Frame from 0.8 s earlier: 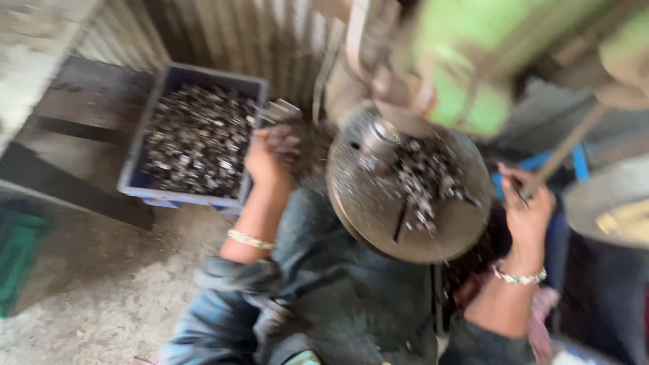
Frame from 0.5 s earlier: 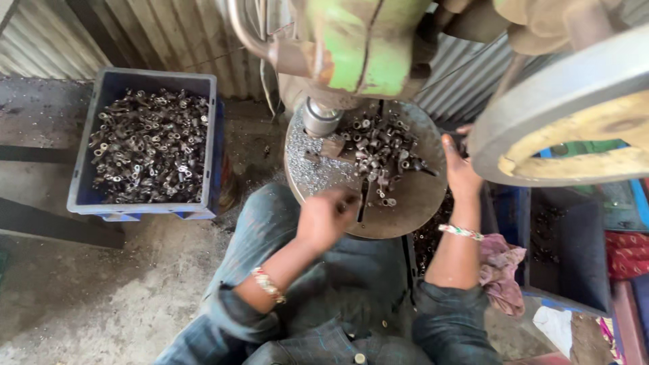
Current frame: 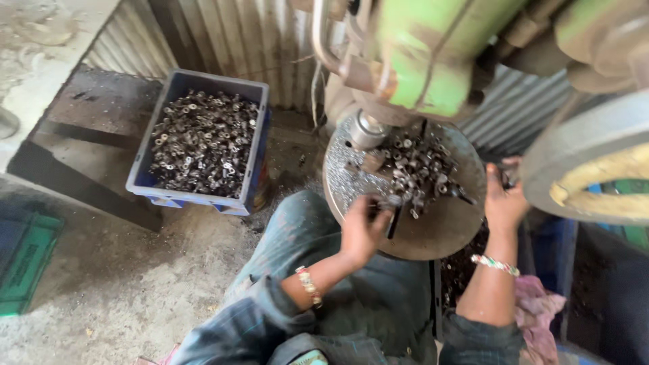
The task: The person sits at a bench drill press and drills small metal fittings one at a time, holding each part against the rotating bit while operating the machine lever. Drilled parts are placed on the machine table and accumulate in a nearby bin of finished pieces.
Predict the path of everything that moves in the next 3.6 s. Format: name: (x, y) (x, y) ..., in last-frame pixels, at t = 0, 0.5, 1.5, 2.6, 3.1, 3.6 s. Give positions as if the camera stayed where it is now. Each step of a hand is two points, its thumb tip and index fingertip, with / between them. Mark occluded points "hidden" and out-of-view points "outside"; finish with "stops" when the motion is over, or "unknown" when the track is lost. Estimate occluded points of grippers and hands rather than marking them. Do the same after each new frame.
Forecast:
small metal fitting: (383, 204) (346, 152) (356, 151) (345, 150) (348, 163) (334, 141)
drill press feed lever: (540, 140) (552, 148) hidden (555, 155) stops
left hand: (384, 212)/(377, 203) (338, 157)/(340, 147) (351, 150)/(353, 145) (340, 143)/(324, 151) (352, 148)/(350, 155) (316, 132)/(323, 136)
right hand: (488, 164)/(506, 159) (497, 170)/(514, 167) (507, 67)/(510, 65) (510, 178)/(506, 174) (513, 110)/(510, 110) (501, 155)/(496, 155)

